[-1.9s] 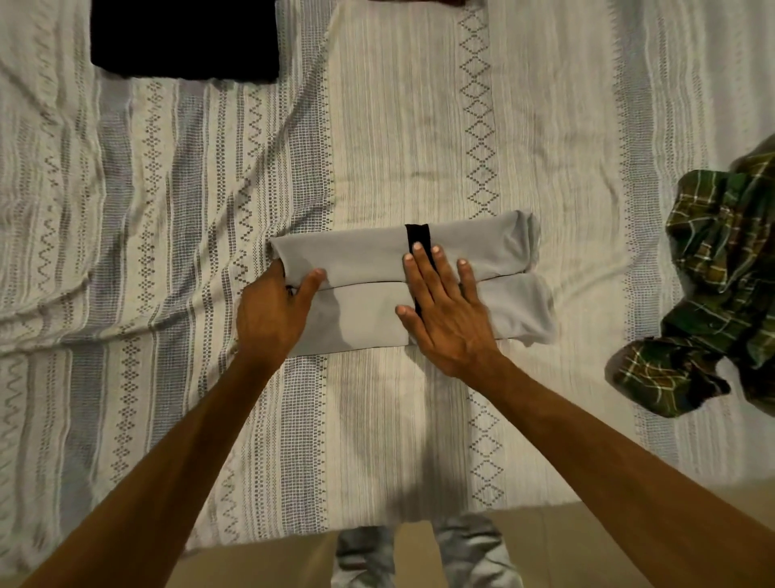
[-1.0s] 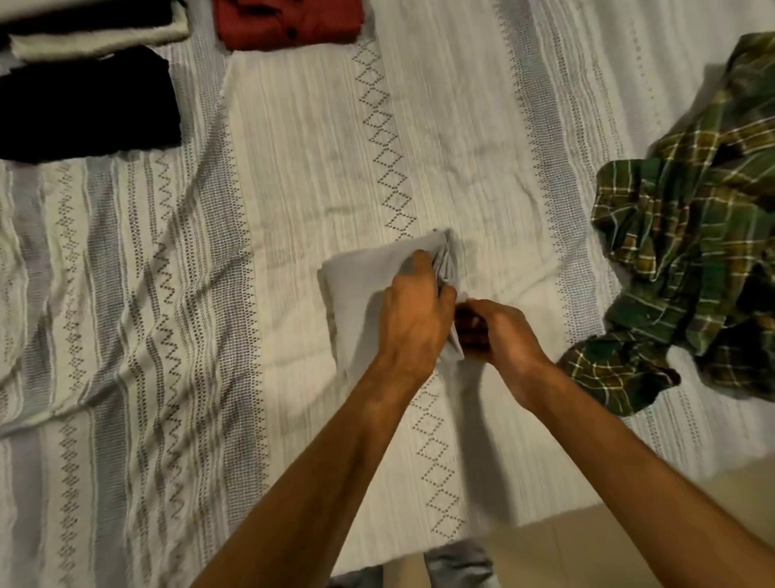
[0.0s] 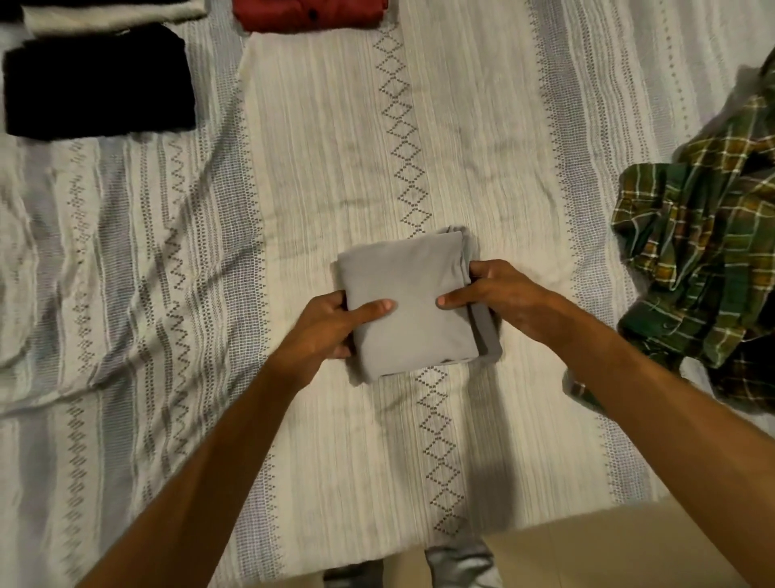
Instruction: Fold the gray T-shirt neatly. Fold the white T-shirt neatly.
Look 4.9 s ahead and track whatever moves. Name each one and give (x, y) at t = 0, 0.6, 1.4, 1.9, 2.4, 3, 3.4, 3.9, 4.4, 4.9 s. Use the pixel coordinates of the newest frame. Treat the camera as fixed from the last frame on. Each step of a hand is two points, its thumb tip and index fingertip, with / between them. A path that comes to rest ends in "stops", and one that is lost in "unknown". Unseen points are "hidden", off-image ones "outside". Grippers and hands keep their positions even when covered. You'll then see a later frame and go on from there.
gray T-shirt with black stripe: (414, 303) (367, 220) (428, 385) (416, 383) (334, 220) (303, 95) (298, 100) stops
green plaid shirt: (705, 249) (705, 249) (705, 249) (705, 249) (705, 249) (705, 249) (705, 249) (677, 249) (671, 250) (678, 260)
left hand: (391, 304)/(377, 299) (368, 278)/(344, 244) (383, 399)/(361, 394) (412, 408)/(392, 358) (308, 238)/(288, 206) (266, 109)/(250, 105) (344, 207)/(306, 199) (613, 354)/(582, 340) (626, 346)/(615, 353) (419, 362)/(425, 340)
right hand: (437, 306)/(439, 280) (440, 287)/(419, 302) (463, 400)/(467, 360) (448, 384)/(443, 337) (375, 226)/(378, 190) (341, 109)/(344, 92) (408, 205)/(410, 198) (706, 339)/outside (736, 357)/(707, 366) (509, 506)/(509, 506)

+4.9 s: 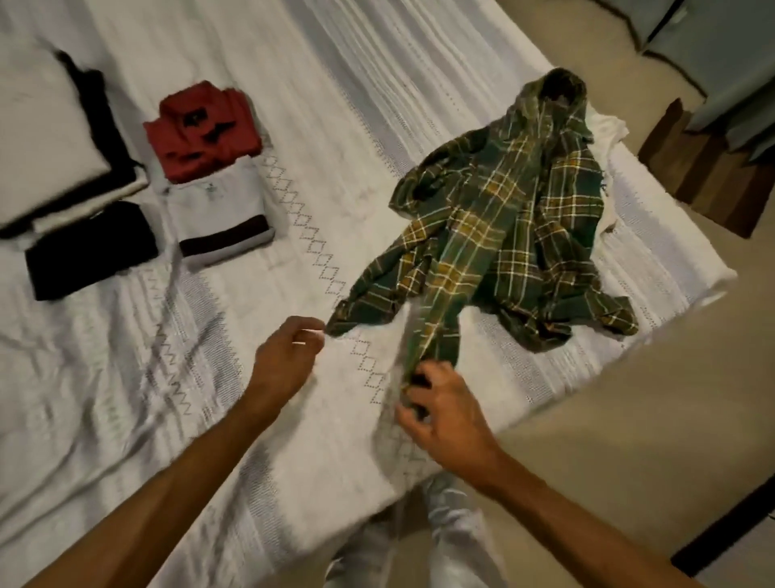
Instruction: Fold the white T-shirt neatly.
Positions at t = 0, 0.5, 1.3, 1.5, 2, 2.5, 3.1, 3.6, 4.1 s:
green plaid shirt: (509, 224) (480, 243) (401, 373) (408, 368) (425, 352) (389, 360) (367, 358) (375, 359) (430, 332)
white T-shirt with blue print: (607, 152) (607, 152) (607, 152) (607, 152) (607, 152) (607, 152) (607, 152) (607, 152) (567, 195)
left hand: (323, 340)/(323, 326) (357, 413)/(359, 420) (329, 380)/(334, 380) (333, 413)/(325, 417) (342, 398)/(344, 392) (265, 346)/(267, 335) (200, 330)/(206, 357) (296, 297)/(304, 309) (456, 261)/(450, 250)
right hand: (397, 404)/(405, 408) (430, 345)/(411, 358) (291, 554)/(304, 552) (393, 423)/(389, 419) (370, 380)/(362, 362) (389, 285)/(401, 277) (431, 264)/(430, 260) (379, 332)/(378, 338) (551, 239)/(601, 225)

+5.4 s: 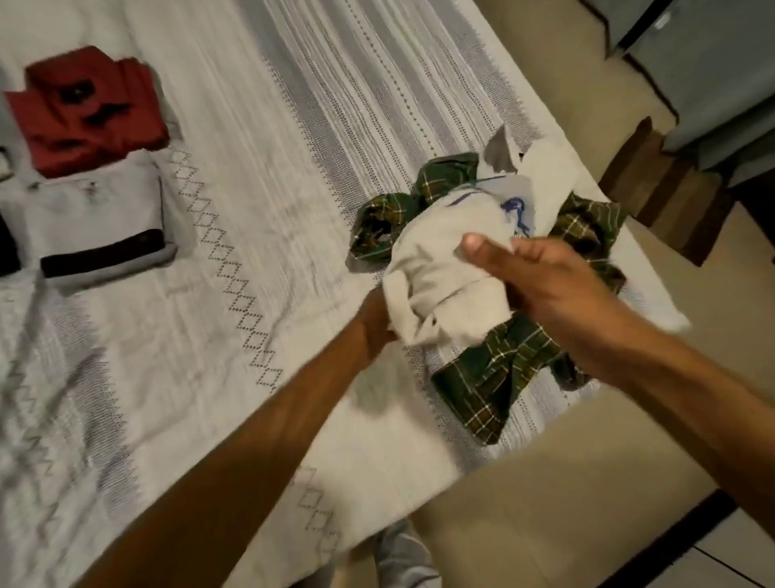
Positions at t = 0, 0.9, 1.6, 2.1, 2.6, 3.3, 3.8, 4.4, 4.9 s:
green plaid shirt: (515, 339) (554, 284) stops
white T-shirt with blue print: (466, 249) hidden hidden hidden hidden hidden hidden hidden outside

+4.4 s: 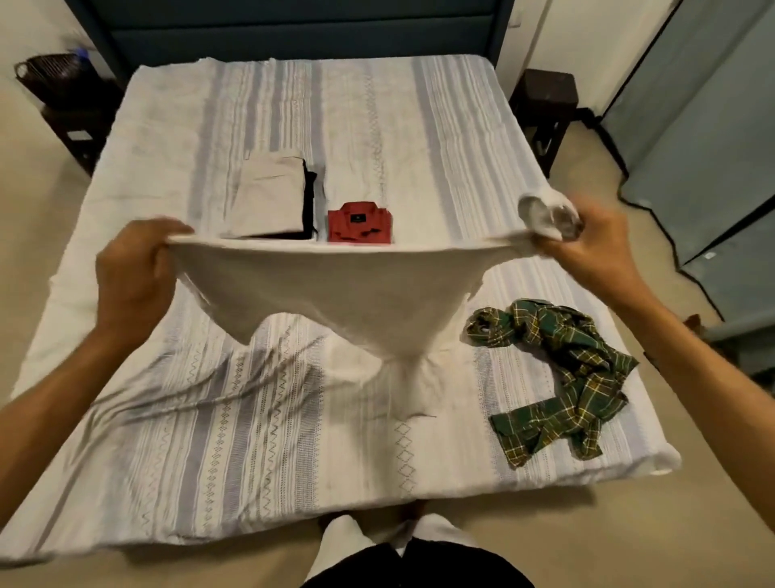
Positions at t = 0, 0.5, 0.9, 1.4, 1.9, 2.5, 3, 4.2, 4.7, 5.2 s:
white T-shirt with blue print: (363, 291) (335, 480) (308, 470) (225, 351) (223, 550) outside (274, 424) (301, 413) stops
left hand: (151, 251)/(182, 232) (186, 538)/(206, 534) (137, 457)/(133, 472) (13, 298)/(18, 295) (21, 528)/(23, 535) outside (154, 371)/(163, 374) (188, 398)/(186, 416) (206, 487)/(174, 497) (184, 484)/(183, 503)
right hand: (532, 234)/(543, 224) (505, 531)/(483, 518) (488, 457)/(494, 456) (503, 253)/(504, 238) (532, 499)/(492, 487) (540, 560)/(541, 563) (405, 318)/(414, 321) (389, 351)/(401, 358) (401, 478)/(401, 474) (396, 484)/(412, 481)

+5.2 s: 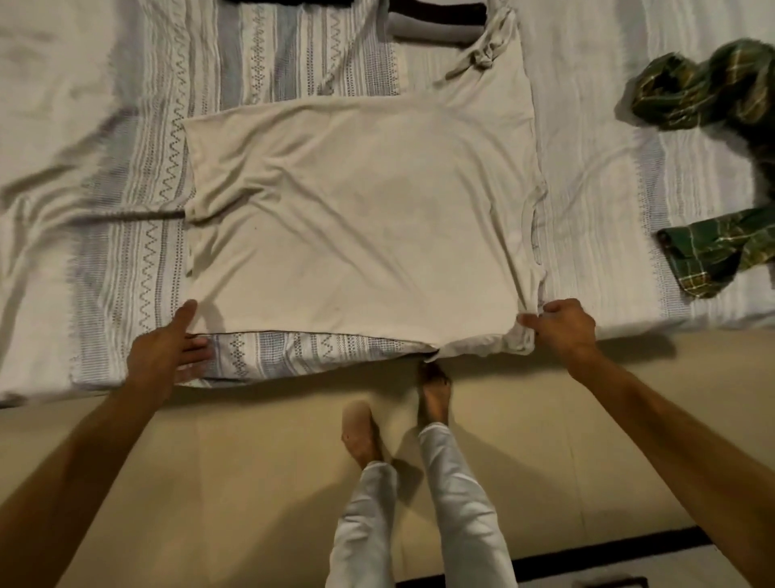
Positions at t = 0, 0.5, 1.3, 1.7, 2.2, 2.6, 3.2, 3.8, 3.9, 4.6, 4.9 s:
white T-shirt with blue print: (363, 221) (374, 236) (374, 244) (374, 244) (401, 211) (400, 199) (397, 197) (367, 239) stops
left hand: (195, 305)/(199, 334) (180, 366)/(176, 367) (288, 282)/(274, 264) (436, 131)/(427, 109) (477, 51)/(474, 47) (451, 17)/(447, 19) (452, 12)/(462, 3) (414, 28)/(402, 16) (399, 92)/(387, 70) (251, 282)/(213, 249) (234, 303)/(192, 291)
right hand: (521, 315)/(541, 313) (569, 318)/(561, 331) (525, 255)/(537, 233) (515, 134)/(517, 108) (501, 51)/(507, 22) (508, 41)/(493, 18) outside/(524, 3) (500, 28)/outside (471, 79)/(465, 39) (512, 269)/(528, 245) (558, 292)/(566, 290)

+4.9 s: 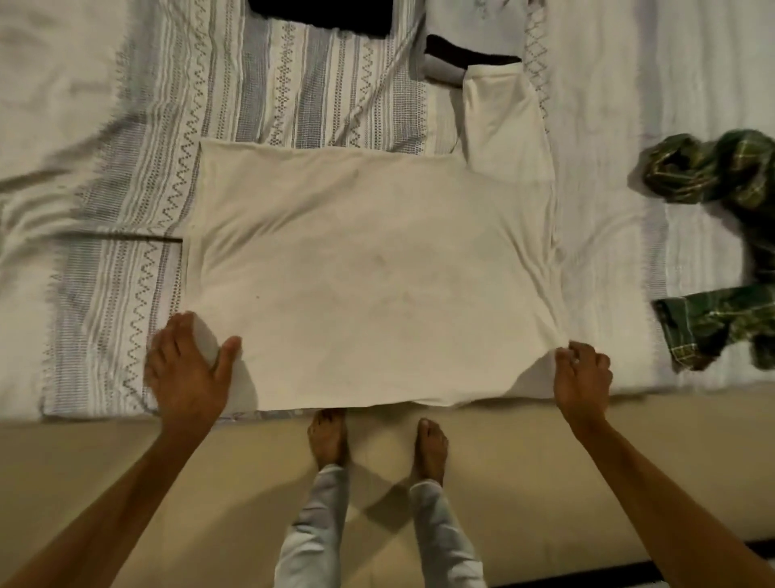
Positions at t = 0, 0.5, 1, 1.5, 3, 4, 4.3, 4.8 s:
white T-shirt with blue print: (375, 276) (374, 273) (366, 274) (369, 278) (382, 292) (389, 275) stops
left hand: (235, 341)/(189, 322) (416, 352)/(402, 314) (485, 334)/(440, 293) (465, 384)/(417, 362) (454, 439)/(443, 431) (451, 356)/(428, 322) (368, 358)/(347, 313) (216, 335)/(232, 289)
right hand: (562, 355)/(568, 351) (540, 273)/(549, 283) (551, 255)/(552, 260) (563, 269)/(559, 274) (563, 362)/(570, 356) (567, 317)/(574, 323) (586, 328)/(592, 328) (247, 402)/(253, 365)

